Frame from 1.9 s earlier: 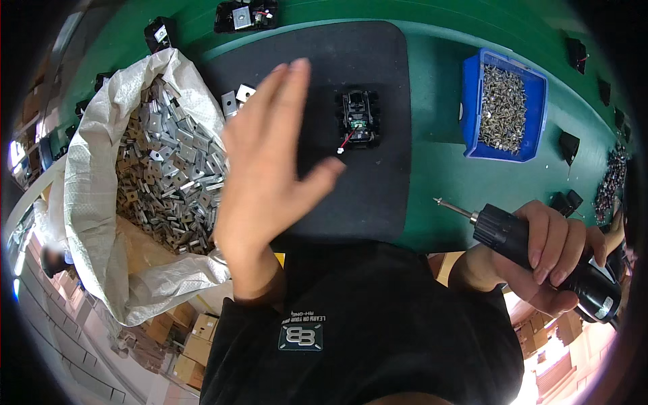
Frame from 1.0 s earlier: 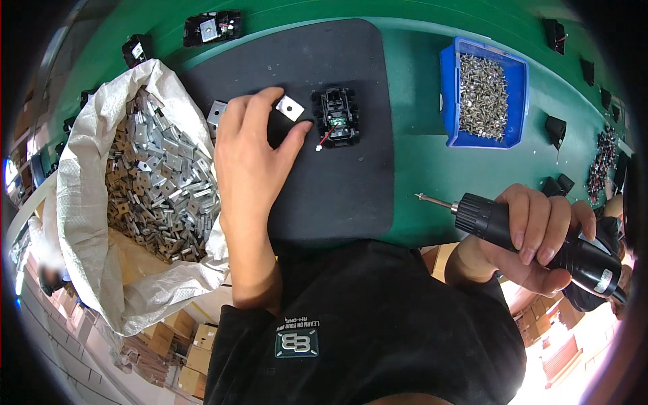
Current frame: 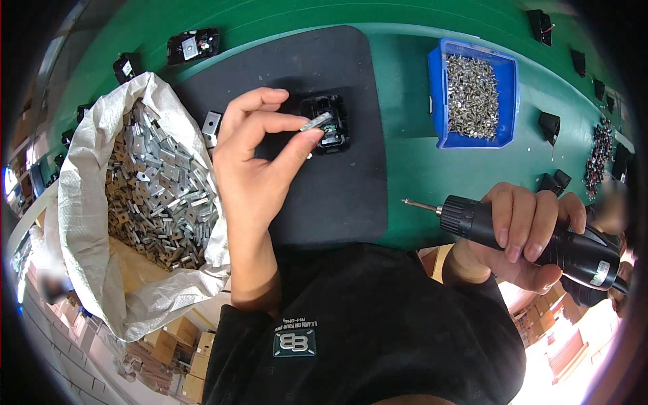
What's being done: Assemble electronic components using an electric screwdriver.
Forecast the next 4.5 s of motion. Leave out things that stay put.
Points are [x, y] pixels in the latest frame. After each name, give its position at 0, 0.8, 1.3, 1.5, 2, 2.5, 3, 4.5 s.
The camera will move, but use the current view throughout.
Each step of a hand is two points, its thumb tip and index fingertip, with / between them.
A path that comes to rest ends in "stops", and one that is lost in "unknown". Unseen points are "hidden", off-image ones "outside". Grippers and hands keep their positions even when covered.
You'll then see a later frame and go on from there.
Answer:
black electric screwdriver: [532, 238] [523, 219] [465, 180] [460, 174] [454, 168] [445, 170] [478, 195] [568, 209]
black plastic housing with wires: [327, 124] [327, 124] [341, 136] [341, 136] [341, 136] [341, 136] [347, 133] outside
black plastic housing with wires: [540, 26] [540, 26] [540, 26] [540, 26] [540, 26] [540, 26] [540, 26] [517, 18]
square metal plate with hole: [317, 122] [333, 118] [348, 129] [349, 128] [348, 128] [348, 127] [353, 124] outside
left hand: [310, 130]/[299, 119] [332, 160]/[314, 81] [349, 163]/[341, 101] [350, 162]/[342, 103] [349, 163]/[344, 104] [348, 162]/[346, 105] [350, 156]/[348, 104] [514, 33]/[518, 15]
right hand: [543, 294]/[579, 225] [543, 289]/[579, 203] [482, 285]/[547, 163] [483, 280]/[539, 151] [480, 274]/[533, 145] [466, 269]/[502, 175] [470, 302]/[574, 180] [549, 207]/[575, 172]

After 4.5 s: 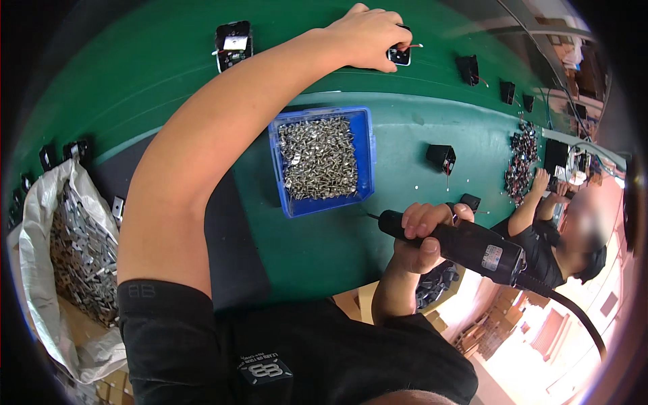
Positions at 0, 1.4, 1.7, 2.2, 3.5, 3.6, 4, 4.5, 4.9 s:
black electric screwdriver: [456, 241] [497, 210] [468, 227] [457, 236] [363, 322] [349, 325] [321, 347] [311, 350] [299, 346]
black plastic housing with wires: [399, 49] [208, 248] [208, 248] [208, 248] [220, 236] [214, 239] [206, 248] stops
square metal plate with hole: hidden [166, 255] [180, 256] [178, 262] [217, 230] [209, 238] stops
left hand: [392, 67]/[398, 45] [225, 293]/[201, 260] [215, 288]/[208, 271] [186, 273]/[170, 257] [220, 230]/[203, 200] [216, 238]/[200, 202] [252, 285]/[242, 268] [251, 290]/[238, 280] [249, 287]/[236, 272]
right hand: [426, 246]/[464, 199] [499, 197]/[542, 158] [484, 231]/[540, 174] [474, 251]/[534, 173] [371, 355]/[426, 299] [363, 363]/[413, 312] [343, 394]/[378, 366] [335, 400]/[359, 382] [324, 399]/[341, 377]

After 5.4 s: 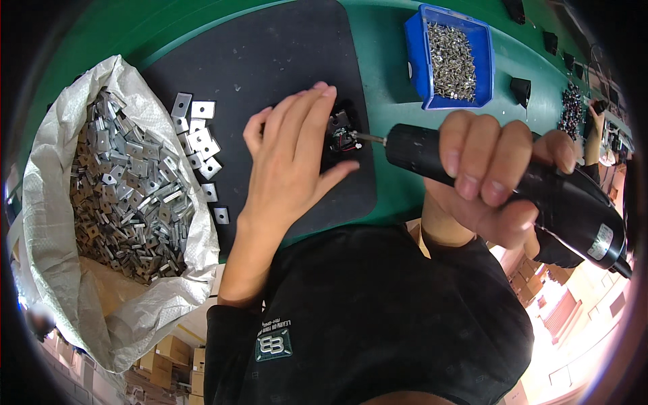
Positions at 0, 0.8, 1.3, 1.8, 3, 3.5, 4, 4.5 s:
black electric screwdriver: [506, 180] [490, 161] [480, 162] [470, 174] [621, 210] [614, 213] [607, 205] [607, 213]
black plastic housing with wires: [341, 133] [340, 132] [338, 131] [338, 133] outside outside stops
black plastic housing with wires: [515, 10] [515, 10] [515, 10] [515, 10] [515, 10] [515, 10] outside [285, 139]
square metal plate with hole: [339, 123] [342, 119] [341, 119] [342, 120] outside outside outside outside
left hand: [344, 166]/[331, 92] [348, 158]/[346, 97] [348, 159]/[349, 98] [347, 160]/[348, 99] outside [482, 0]/outside unknown
right hand: [520, 240]/[576, 162] [469, 203]/[537, 122] [456, 219]/[531, 145] [438, 216]/[496, 169] unknown

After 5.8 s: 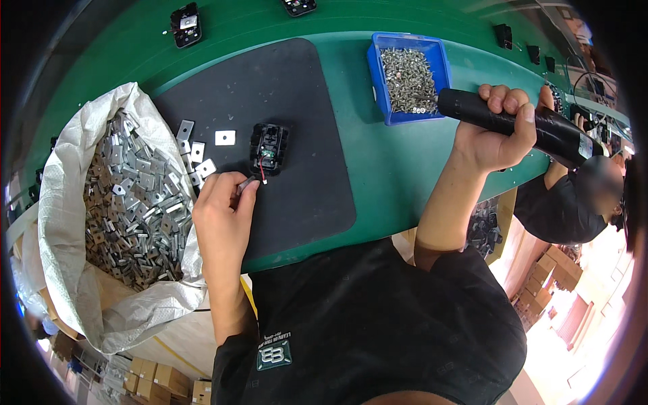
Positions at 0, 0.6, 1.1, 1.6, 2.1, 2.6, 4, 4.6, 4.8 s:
black electric screwdriver: [518, 124] [529, 148] [521, 165] [493, 185] [487, 196] [481, 196] [428, 174] [384, 155] [382, 156]
black plastic housing with wires: [268, 148] [268, 148] [285, 156] [291, 157] [291, 157] [291, 157] [291, 157] [294, 161] [296, 160]
square metal plate with hole: [246, 183] [269, 150] [280, 149] [285, 151] [292, 154] [292, 154] [292, 154] [298, 153] [299, 153]
left hand: [251, 186]/[243, 178] [265, 157]/[253, 150] [279, 152]/[273, 131] [323, 192]/[317, 155] [342, 196]/[348, 183] [346, 199]/[344, 185] [308, 196]/[270, 125] [312, 186]/[288, 134] [313, 186]/[289, 134]
right hand: [529, 113]/[542, 88] [552, 156]/[564, 121] [553, 195]/[573, 136] [539, 229]/[561, 149] [531, 243]/[554, 154] [523, 250]/[552, 162] [457, 232]/[495, 132] [382, 187]/[423, 78] [378, 187]/[417, 85]

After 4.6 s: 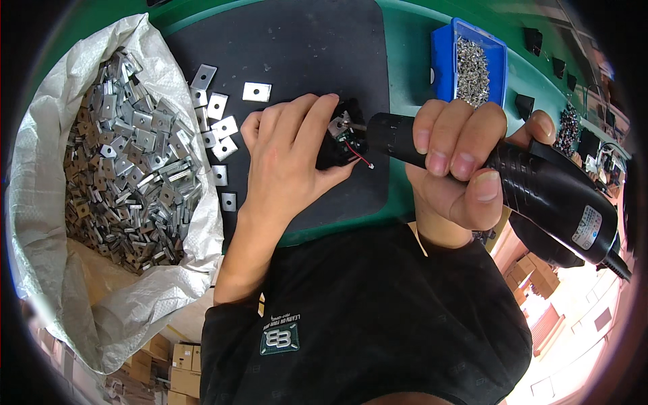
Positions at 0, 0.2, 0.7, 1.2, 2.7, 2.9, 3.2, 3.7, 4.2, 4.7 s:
black electric screwdriver: [498, 170] [495, 169] [489, 167] [478, 176] hidden hidden hidden hidden hidden [585, 109]
black plastic housing with wires: [341, 134] [342, 133] [340, 133] [342, 132] [449, 16] outside outside stops
black plastic housing with wires: [533, 40] [533, 40] [533, 40] [533, 40] [533, 40] [533, 40] [533, 40] [523, 33] [490, 4] [344, 107]
square metal plate with hole: [339, 125] [340, 124] [341, 125] [344, 123] [444, 9] outside outside stops
left hand: [344, 162]/[331, 100] [345, 161]/[332, 101] [342, 161]/[339, 100] [341, 164]/[340, 102] [438, 66]/outside outside outside [504, 36]/[513, 1] [469, 26]/outside [351, 135]/[333, 58]
right hand: [485, 201]/[554, 114] [479, 199]/[546, 117] [472, 205]/[539, 137] [448, 228]/[545, 138] unknown

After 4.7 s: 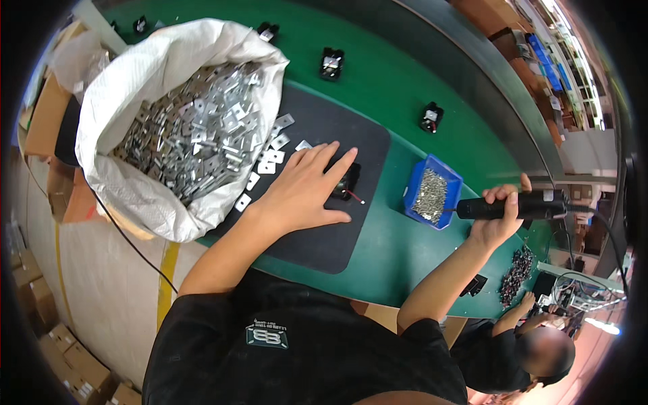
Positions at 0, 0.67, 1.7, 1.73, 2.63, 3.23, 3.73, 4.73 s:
black electric screwdriver: [511, 206] [503, 244] [491, 249] [490, 248] [497, 260] [500, 258] [498, 265] [486, 272]
square metal plate with hole: [304, 146] [314, 169] [338, 183] [337, 182] [346, 182] stops
left hand: [338, 209]/[350, 154] [304, 179]/[307, 159] [329, 185]/[326, 176] [329, 185]/[326, 175] [421, 222]/[435, 206] [431, 224]/[435, 215] [429, 224]/[446, 216] [403, 235]/[420, 222]
right hand: [512, 193]/[522, 174] [508, 244]/[528, 221] [499, 253]/[518, 232] [497, 251]/[516, 230] [511, 283]/[535, 252] [511, 283]/[533, 254] [513, 288]/[540, 254] [504, 299]/[529, 255]

